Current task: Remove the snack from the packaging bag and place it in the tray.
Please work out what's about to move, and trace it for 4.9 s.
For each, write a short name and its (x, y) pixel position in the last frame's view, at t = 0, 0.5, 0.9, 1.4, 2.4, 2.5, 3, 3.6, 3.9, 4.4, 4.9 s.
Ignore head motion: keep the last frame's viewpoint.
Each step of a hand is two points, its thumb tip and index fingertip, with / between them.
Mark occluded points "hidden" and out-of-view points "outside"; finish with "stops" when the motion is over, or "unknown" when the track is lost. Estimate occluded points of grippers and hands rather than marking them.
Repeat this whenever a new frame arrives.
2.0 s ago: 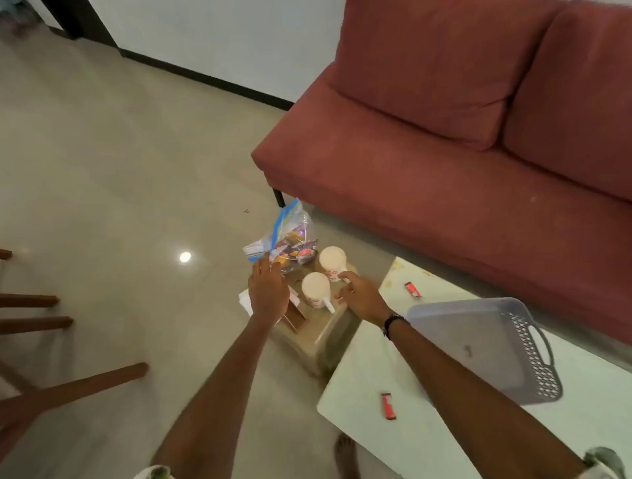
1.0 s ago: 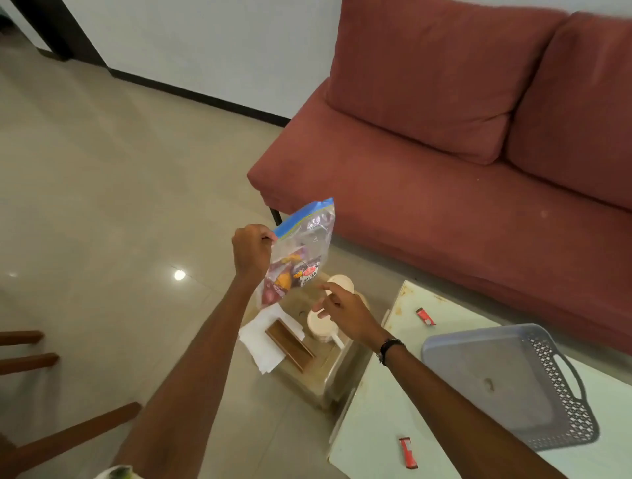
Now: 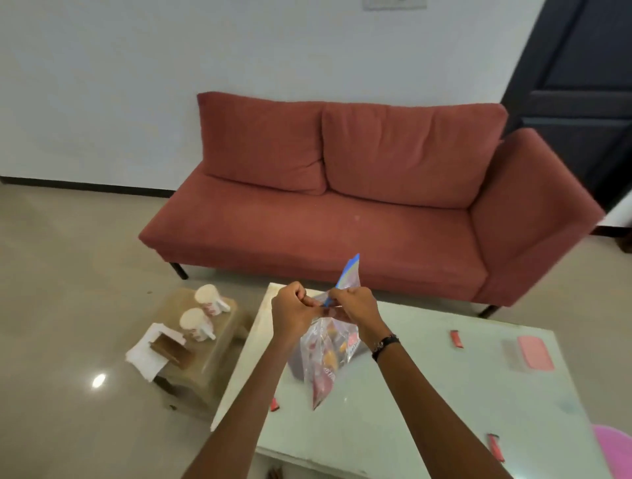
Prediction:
clear zip bag with blue seal: (329, 338) (381, 363) (379, 340) (355, 374) (325, 379) (323, 390) (326, 405) (336, 399) (337, 386) (340, 388) (349, 402)
salted peanuts packet: (294, 341) (412, 398) hidden hidden hidden hidden hidden hidden hidden hidden hidden
left hand: (335, 314)/(297, 304) (376, 330)/(349, 311) (352, 287)/(343, 279) (363, 334)/(362, 339) (338, 348)/(338, 354) (337, 352)/(340, 363) (335, 362)/(339, 385) (343, 357)/(347, 374) (344, 352)/(344, 369) (353, 363)/(347, 373) (359, 368)/(346, 381)
right hand: (332, 295)/(330, 306) (437, 315)/(426, 311) (398, 340)/(403, 339) (351, 343)/(364, 350) (344, 363)/(345, 363) (341, 367)/(341, 365) (339, 370)/(334, 385) (352, 369)/(344, 381) (352, 356)/(350, 372) (356, 368)/(363, 378) (361, 373)/(368, 376)

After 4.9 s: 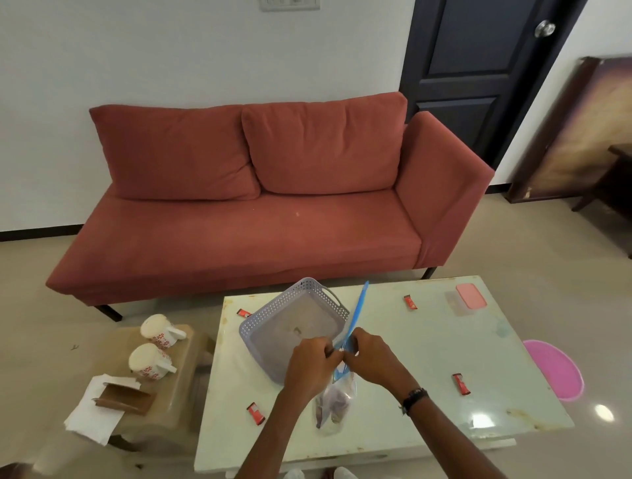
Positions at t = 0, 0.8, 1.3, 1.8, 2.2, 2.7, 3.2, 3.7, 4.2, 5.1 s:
clear zip bag with blue seal: (339, 379) (333, 372) (331, 375) (327, 383) (329, 365) (313, 383) (326, 387) (306, 354) (286, 300) (289, 308)
salted peanuts packet: hidden hidden hidden hidden hidden hidden hidden (308, 320) (323, 231) (309, 291)
left hand: (341, 344)/(332, 360) (330, 342)/(324, 346) (319, 334)/(314, 336) (324, 334)/(318, 331) (292, 317)/(297, 330) (296, 323)/(300, 326) (293, 324)/(296, 325) (265, 307)/(274, 317) (247, 287)/(252, 300) (261, 298)/(264, 309)
right hand: (343, 349)/(350, 350) (340, 335)/(343, 339) (348, 343)/(346, 344) (332, 338)/(332, 339) (391, 325)/(387, 325) (329, 372)/(331, 383) (307, 383)/(319, 384) (319, 302)/(322, 306) (339, 221)/(343, 225) (317, 279)/(318, 281)

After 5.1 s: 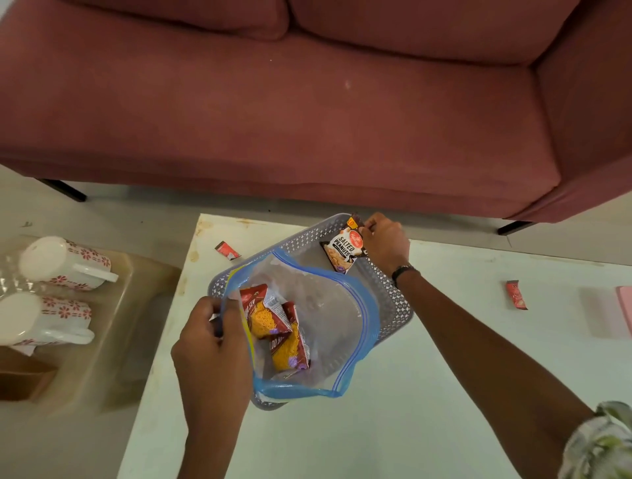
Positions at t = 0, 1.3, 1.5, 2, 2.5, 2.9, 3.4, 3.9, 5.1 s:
clear zip bag with blue seal: (301, 326) (302, 406) (283, 377) (278, 356) (297, 342) (310, 341) (309, 348) (319, 380) (269, 331)
red and yellow bhujia packet: (265, 312) (260, 350) (260, 356) (329, 302) (379, 276) (372, 279) (382, 281) stops
red and yellow bhujia packet: (289, 346) hidden hidden (274, 371) (285, 364) (292, 360) (290, 364) (290, 374) (373, 233)
left hand: (232, 291)/(241, 311) (231, 378)/(229, 382) (202, 356)/(208, 354) (209, 327)/(208, 328) (230, 315)/(228, 314) (246, 312)/(243, 315) (246, 323)/(243, 322) (259, 359)/(255, 355) (203, 308)/(201, 314)
right hand: (366, 226)/(366, 228) (260, 328)/(258, 320) (269, 335)/(269, 322) (383, 274)/(392, 290) (408, 262)/(411, 268) (387, 266)/(394, 274) (382, 271)/(379, 273) (281, 335)/(283, 315) (399, 235)/(398, 237)

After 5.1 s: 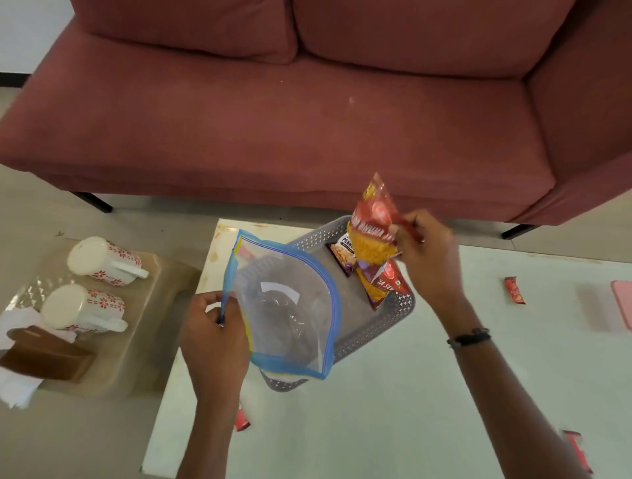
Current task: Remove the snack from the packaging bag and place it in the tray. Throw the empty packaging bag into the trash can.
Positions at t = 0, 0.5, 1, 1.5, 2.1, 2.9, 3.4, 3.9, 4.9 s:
clear zip bag with blue seal: (283, 308) (289, 309) (323, 298) (492, 364) outside outside outside outside outside
red and yellow bhujia packet: (373, 227) (350, 273) stops
left hand: (229, 287)/(227, 293) (235, 289)/(233, 294) (258, 283)/(267, 295) (436, 342)/(389, 301) outside outside outside outside (445, 437)/(457, 430)
right hand: (395, 227)/(394, 228) (369, 277)/(366, 272) (327, 400)/(347, 313) (561, 385)/(545, 373) outside outside outside outside (525, 432)/(509, 428)

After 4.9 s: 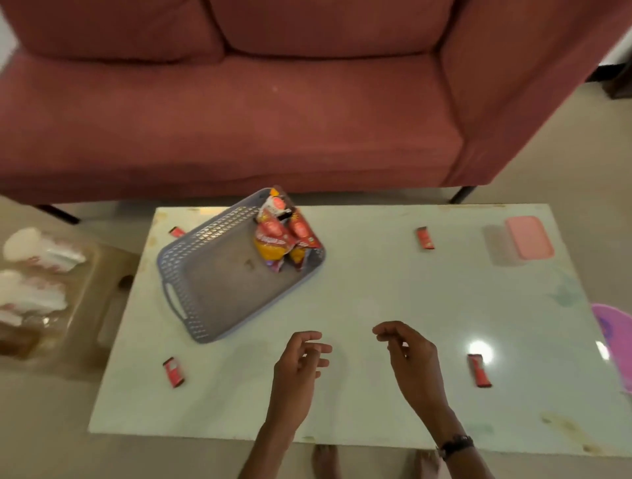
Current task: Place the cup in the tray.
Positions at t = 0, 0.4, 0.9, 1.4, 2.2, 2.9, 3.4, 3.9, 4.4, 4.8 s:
white mug with red flowers: (28, 293) (28, 293) (28, 293) (28, 293) (24, 273) (224, 235) (231, 239) stops
white mug with red flowers: (41, 251) (41, 251) (41, 251) (41, 251) (88, 236) (257, 286) (258, 278) (262, 274) (268, 273) (268, 273)
left hand: (315, 348)/(325, 340) (246, 369)/(247, 362) (139, 349)/(140, 345) (42, 307)/(35, 302) (35, 290)/(23, 280) (206, 254)/(210, 254) (209, 251)/(215, 252) (209, 253)/(215, 255) (131, 275)/(140, 265) outside
right hand: (395, 341)/(376, 336) (310, 337)/(289, 338) (219, 311)/(196, 313) (78, 266)/(74, 254) (78, 265)/(85, 272) (225, 299)/(226, 304) (227, 287)/(225, 289) (226, 287)/(229, 286) (194, 308)/(197, 298) (24, 300)/(17, 297)

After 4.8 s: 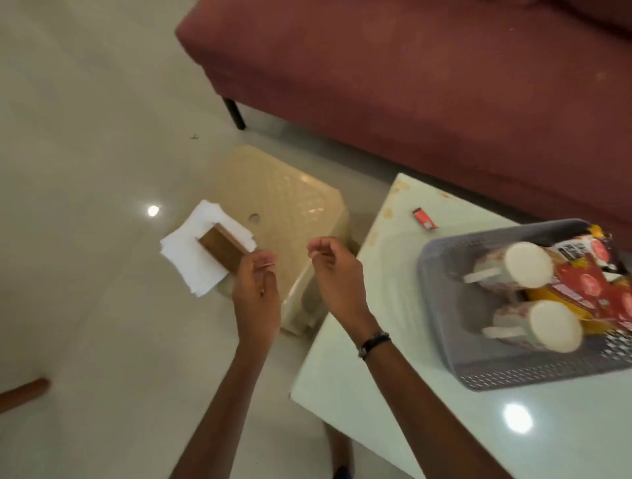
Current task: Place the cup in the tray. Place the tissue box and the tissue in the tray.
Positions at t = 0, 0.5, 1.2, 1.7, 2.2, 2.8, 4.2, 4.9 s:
brown wooden tissue holder: (225, 248) (232, 246) (366, 257) (466, 274) (453, 300) (460, 299) stops
stack of white tissues: (200, 249) (200, 249) (200, 249) (200, 249) (200, 249) (200, 249) (216, 245) (210, 244)
left hand: (270, 271)/(273, 254) (224, 256)/(217, 242) (378, 278)/(370, 251) (504, 301)/(490, 277) (471, 319)/(467, 308) (406, 291)/(406, 275) (176, 237)/(164, 226) (177, 227)/(175, 246)
right hand: (318, 254)/(309, 245) (245, 245)/(238, 244) (394, 270)/(382, 255) (507, 301)/(498, 285) (482, 321)/(474, 316) (433, 290)/(434, 271) (241, 246)/(218, 232) (191, 243)/(207, 226)

